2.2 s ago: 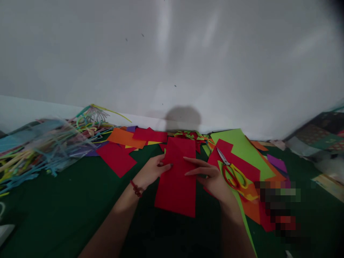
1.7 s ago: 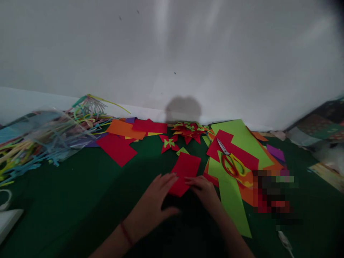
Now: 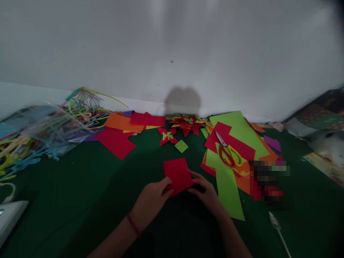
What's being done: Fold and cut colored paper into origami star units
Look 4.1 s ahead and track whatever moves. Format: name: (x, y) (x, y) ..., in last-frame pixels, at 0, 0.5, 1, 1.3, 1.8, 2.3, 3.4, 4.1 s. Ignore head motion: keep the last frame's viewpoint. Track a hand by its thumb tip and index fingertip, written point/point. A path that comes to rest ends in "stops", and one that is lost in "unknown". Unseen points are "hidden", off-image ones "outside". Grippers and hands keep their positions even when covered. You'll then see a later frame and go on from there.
red paper sheet: (178, 176) (182, 154) (181, 153) (182, 153) (180, 154) (180, 154) (179, 162) (173, 155)
left hand: (172, 189)/(172, 190) (171, 146)/(169, 142) (172, 139)/(177, 137) (176, 140)/(178, 139) (175, 139)/(177, 139) (173, 139)/(176, 139) (173, 140)/(176, 142) (164, 136)/(166, 136)
right hand: (190, 190)/(188, 184) (196, 147)/(198, 150) (190, 142)/(193, 142) (190, 142)/(194, 144) (190, 143)/(193, 144) (189, 143)/(193, 145) (197, 146)/(194, 151) (186, 142)/(182, 145)

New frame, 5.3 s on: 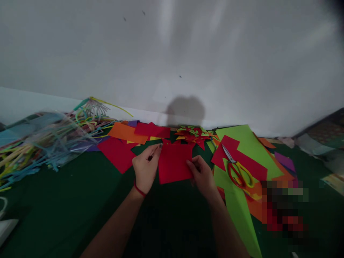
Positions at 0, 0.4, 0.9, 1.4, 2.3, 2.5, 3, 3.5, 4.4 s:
red paper sheet: (176, 163) (175, 161) (176, 165) (188, 178) (186, 188) (187, 186) (191, 158) (186, 153) (186, 169)
left hand: (160, 148)/(161, 146) (159, 147)/(159, 145) (164, 148)/(165, 147) (177, 155)/(179, 157) (182, 167)/(184, 172) (179, 160)/(180, 170) (181, 160)/(179, 166) (176, 155)/(176, 161) unknown
right hand: (189, 160)/(191, 166) (188, 166)/(187, 163) (189, 171)/(189, 171) (198, 161)/(191, 160) (197, 165)/(187, 164) (199, 164)/(189, 163) (201, 159)/(197, 158) (195, 162)/(191, 169) (202, 160)/(199, 153)

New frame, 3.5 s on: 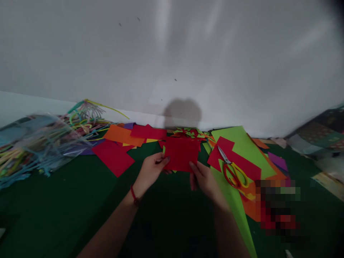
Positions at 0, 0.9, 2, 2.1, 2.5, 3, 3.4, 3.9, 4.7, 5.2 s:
red paper sheet: (181, 155) (182, 170) (192, 194) (194, 198) (191, 212) (185, 176) (186, 177) (184, 175) (178, 158) (165, 145)
red and yellow scissors: (231, 168) (231, 168) (231, 168) (231, 168) (231, 168) (231, 168) (231, 168) (231, 168) (226, 165) (245, 158)
right hand: (191, 163)/(187, 170) (197, 162)/(194, 154) (193, 167)/(190, 167) (194, 168)/(190, 168) (185, 178)/(182, 164) unknown

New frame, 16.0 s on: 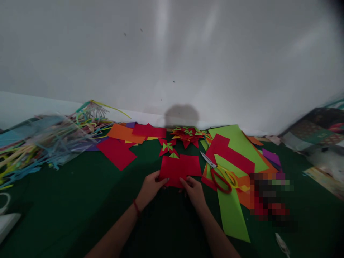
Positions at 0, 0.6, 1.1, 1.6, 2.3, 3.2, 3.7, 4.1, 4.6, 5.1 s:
red paper sheet: (174, 172) (176, 172) (176, 173) (173, 177) (177, 177) (175, 178) stops
left hand: (169, 177)/(168, 176) (168, 178)/(170, 177) (157, 178)/(169, 177) (167, 187)/(174, 187) (168, 182)/(166, 177) (166, 180)/(169, 175) (165, 180)/(169, 176) (172, 186)/(172, 177) (163, 189)/(171, 178) (157, 186)/(169, 182)
right hand: (181, 178)/(183, 185) (190, 174)/(188, 183) (194, 173)/(197, 174) (192, 173)/(194, 174) (190, 177)/(197, 169) (181, 183)/(183, 187) (181, 182)/(183, 187) (180, 183)/(182, 185) (186, 187)/(183, 186) (186, 187)/(184, 188)

